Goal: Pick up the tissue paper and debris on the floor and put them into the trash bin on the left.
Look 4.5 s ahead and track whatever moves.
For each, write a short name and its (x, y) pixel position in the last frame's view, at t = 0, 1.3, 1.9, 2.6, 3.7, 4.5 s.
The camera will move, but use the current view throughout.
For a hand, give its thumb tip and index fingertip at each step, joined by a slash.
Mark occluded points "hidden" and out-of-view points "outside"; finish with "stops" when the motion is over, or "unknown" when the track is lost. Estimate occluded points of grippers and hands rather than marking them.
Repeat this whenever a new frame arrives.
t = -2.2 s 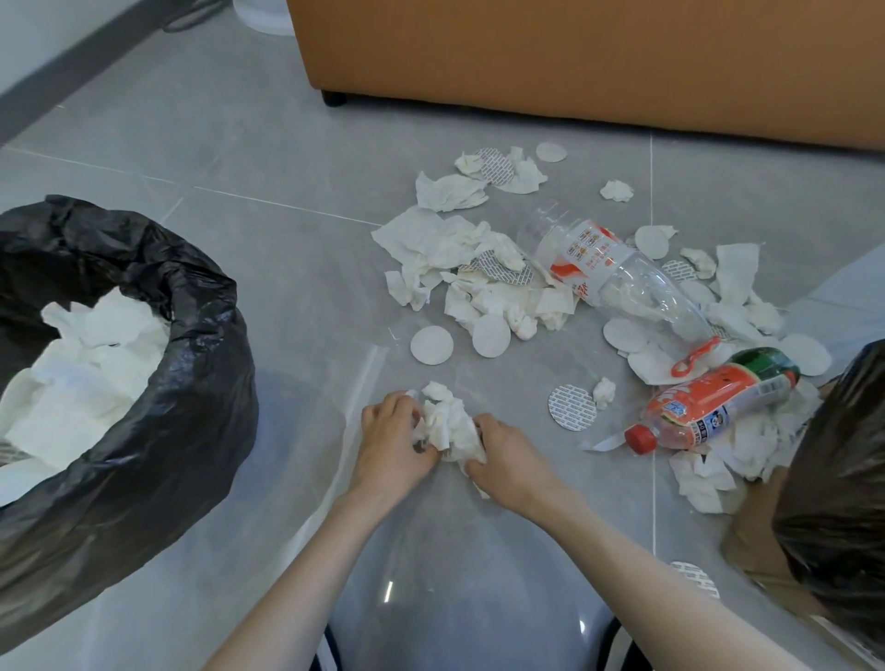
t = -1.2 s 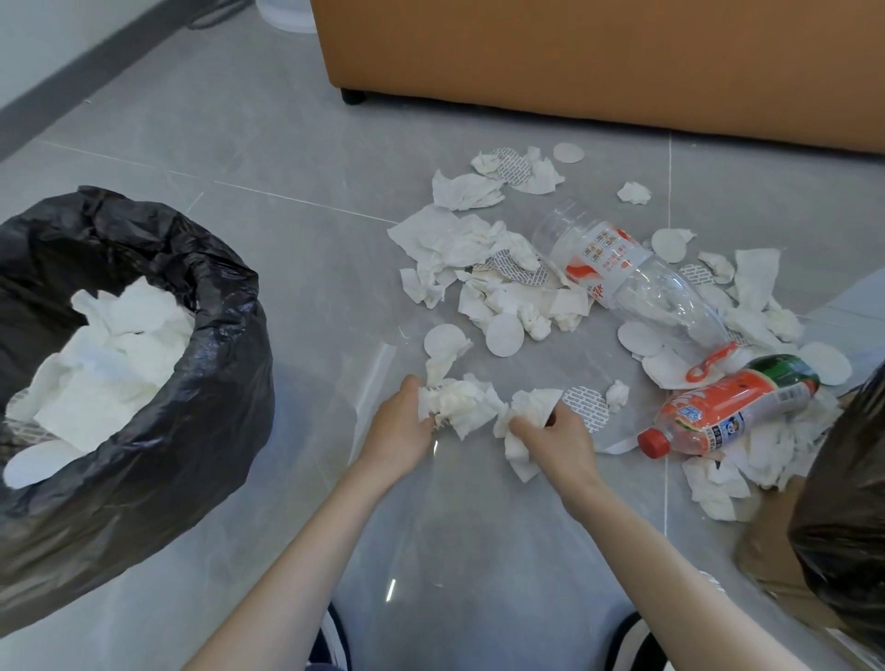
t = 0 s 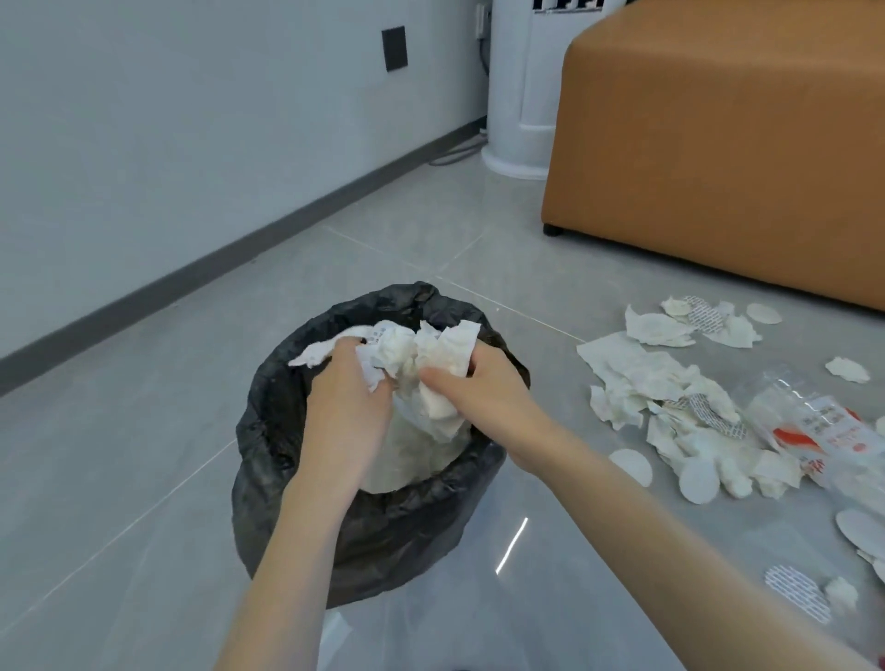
crumpled white tissue wad: (383, 350) (413, 402) (387, 424) hidden hidden hidden
white round paper pads: (631, 468) (631, 468) (631, 468) (631, 468) (631, 468) (642, 620)
left hand: (386, 368)/(368, 341) (419, 431)/(431, 398) (513, 318)/(522, 287) (712, 472)/(724, 431) (705, 529)/(710, 498) (676, 607)/(658, 516)
right hand: (423, 367)/(416, 351) (486, 390)/(482, 354) (616, 395)/(603, 371) (822, 550)/(809, 522) (815, 580)/(823, 547) (681, 580)/(693, 542)

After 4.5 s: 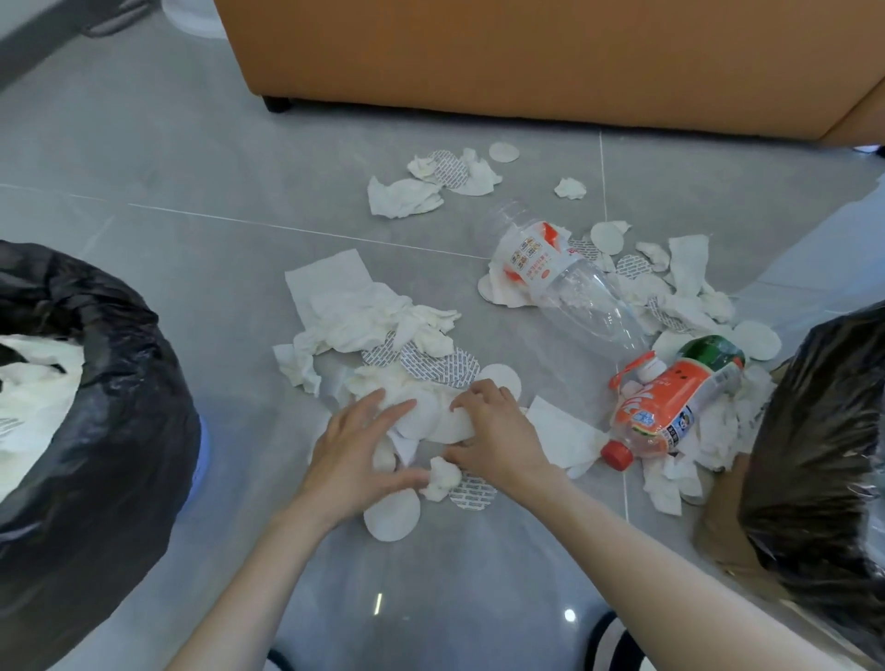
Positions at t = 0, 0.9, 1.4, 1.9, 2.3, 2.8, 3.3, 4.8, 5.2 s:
white round paper pads: (391, 513) (396, 479) (387, 478) (335, 441) (408, 463) (417, 465) (375, 388) hidden hidden
tissue scraps with printed paper disc: (467, 486) (467, 486) (448, 481) (485, 440) (470, 466) (476, 467) (476, 383) (27, 435) (27, 435)
left hand: (431, 479)/(413, 398) (404, 485)/(384, 393) (396, 474)/(374, 409) (341, 430)/(340, 409) (416, 459)/(411, 444) (416, 455)/(407, 441) (388, 368)/(378, 357) outside (316, 312)/(301, 267)
right hand: (446, 445)/(456, 404) (506, 405)/(510, 397) (439, 512)/(446, 460) (483, 438)/(497, 443) (491, 488)/(471, 431) (490, 485)/(489, 438) (463, 395)/(487, 373) (197, 292)/(169, 242) (406, 358)/(397, 324)

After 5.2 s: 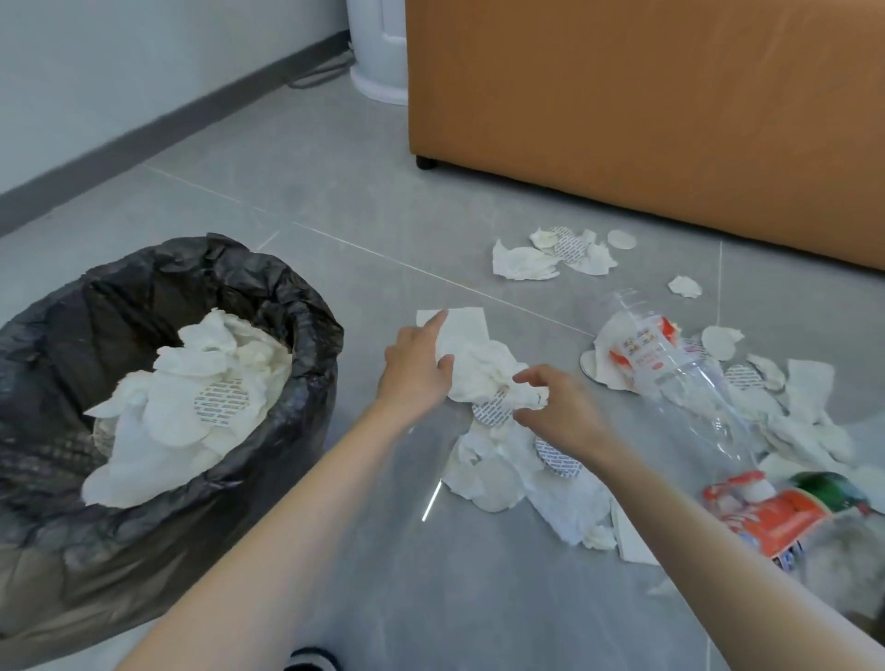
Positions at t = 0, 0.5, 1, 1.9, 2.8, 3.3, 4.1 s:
large bunch of white tissues: (477, 364) (473, 377) (451, 385) (474, 359) (163, 222) (133, 313) (241, 375)
white tissue with round pad: (564, 498) (564, 498) (543, 491) (585, 411) (180, 251) hidden hidden
left hand: (446, 353)/(441, 311) (462, 391)/(461, 374) (435, 399)/(430, 385) (446, 346)/(454, 310) (11, 213)/outside (127, 336)/(108, 300) (254, 424)/(257, 363)
right hand: (517, 415)/(512, 381) (530, 474)/(532, 421) (561, 471)/(547, 459) (581, 400)/(588, 412) (189, 232)/(188, 225) (260, 341)/(256, 282) (253, 360)/(277, 296)

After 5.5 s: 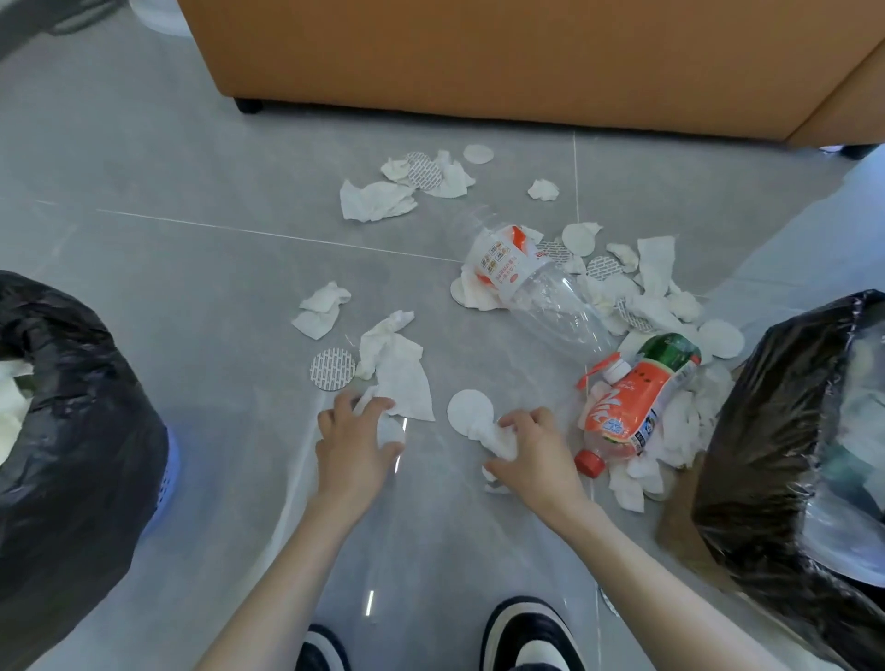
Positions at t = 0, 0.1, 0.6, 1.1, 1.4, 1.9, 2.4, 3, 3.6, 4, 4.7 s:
torn white tissue sheet: (397, 367) (397, 367) (397, 367) (396, 438) (407, 405) (418, 403) (397, 433) (160, 267) outside stops
folded tissue and round pad: (491, 434) (489, 443) (458, 384) (460, 414) (460, 412) (462, 413) (467, 420) outside hidden hidden hidden
tiny white tissue scrap: hidden hidden hidden hidden hidden hidden hidden (329, 468) (329, 468) (329, 468) (357, 455)
left hand: (398, 439)/(391, 397) (397, 441)/(391, 407) (397, 451)/(386, 428) (390, 467)/(396, 417) (395, 429)/(385, 350) (392, 436)/(379, 405) (371, 438)/(358, 441) (109, 286)/(86, 285) outside outside (301, 381)/(302, 350)
right hand: (488, 463)/(500, 426) (492, 464)/(494, 448) (462, 407)/(461, 387) (460, 440)/(478, 396) (459, 439)/(476, 396) (458, 440)/(475, 400) (468, 422)/(486, 391) (145, 253)/(200, 221) outside (239, 353)/(222, 338) (361, 454)/(362, 449)

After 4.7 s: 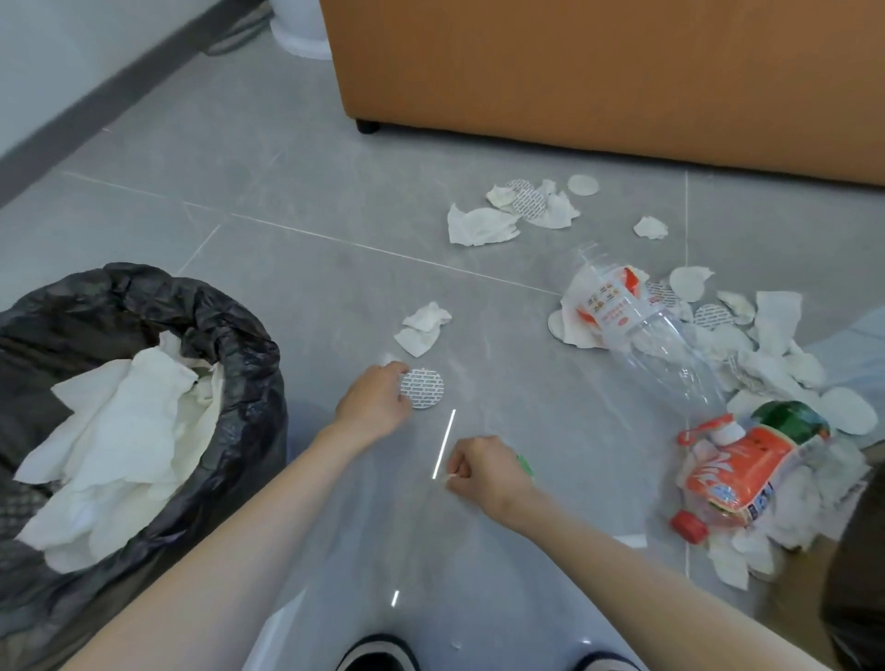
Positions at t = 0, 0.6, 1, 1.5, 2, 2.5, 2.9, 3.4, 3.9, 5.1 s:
printed round paper disc: (422, 387) (444, 387) (451, 377) (440, 347) (505, 377) (601, 533) (599, 557) (600, 504) (639, 499) (643, 488)
small white tissue piece: (422, 328) (422, 328) (422, 328) (430, 316) (515, 363) hidden hidden hidden hidden hidden
tiny white tissue scrap: (452, 477) (519, 467) (515, 463) (513, 467) (569, 462) hidden hidden hidden hidden hidden
white paper strip: (631, 541) (631, 541) (631, 541) (631, 541) (631, 541) (644, 551) (641, 558) (630, 485) (676, 480) (680, 467)
printed paper disc with tissue scraps: outside outside outside outside outside outside outside (735, 578) (820, 614) (848, 603)
cardboard box with black liner and bottles: (843, 588) (843, 588) (843, 588) (843, 588) (843, 588) (843, 588) (843, 588) (843, 588) outside hidden
left hand: (406, 398)/(406, 367) (446, 397)/(430, 379) (438, 378)/(434, 350) (438, 347)/(421, 319) (502, 379)/(494, 374) (603, 538)/(610, 504) (598, 548)/(603, 524) (599, 505)/(581, 502) (644, 498)/(620, 494) (653, 490)/(629, 486)
right hand: (454, 476)/(453, 471) (523, 469)/(519, 472) (526, 462)/(514, 446) (525, 457)/(516, 451) (568, 466)/(567, 458) (704, 643)/(700, 634) (738, 667)/(710, 656) (740, 600)/(720, 572) (832, 652)/(815, 636) (830, 575)/(843, 563)

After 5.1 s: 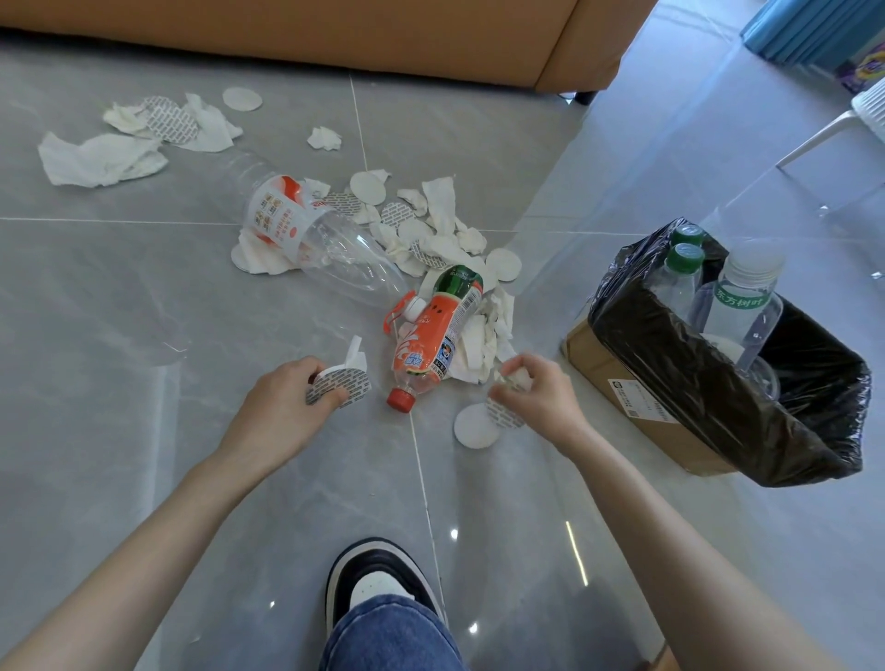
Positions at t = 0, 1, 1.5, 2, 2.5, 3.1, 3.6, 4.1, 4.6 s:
printed round paper disc: (340, 385) (248, 277) hidden hidden hidden hidden hidden hidden hidden
printed paper disc with tissue scraps: (507, 401) (481, 270) hidden hidden hidden hidden hidden hidden hidden
orange-labeled bottle with red cap: (434, 333) (434, 333) (434, 333) (434, 333) (434, 333) (434, 333) (434, 333) (429, 345) (415, 322)
flat tissue with printed paper disc: hidden (471, 398) (471, 398) (471, 398) (471, 398) (471, 398) (471, 398) (450, 401) (439, 418)
left hand: (345, 382)/(326, 388) (264, 278)/(255, 284) unknown
right hand: (495, 388)/(500, 375) (480, 253)/(484, 253) unknown

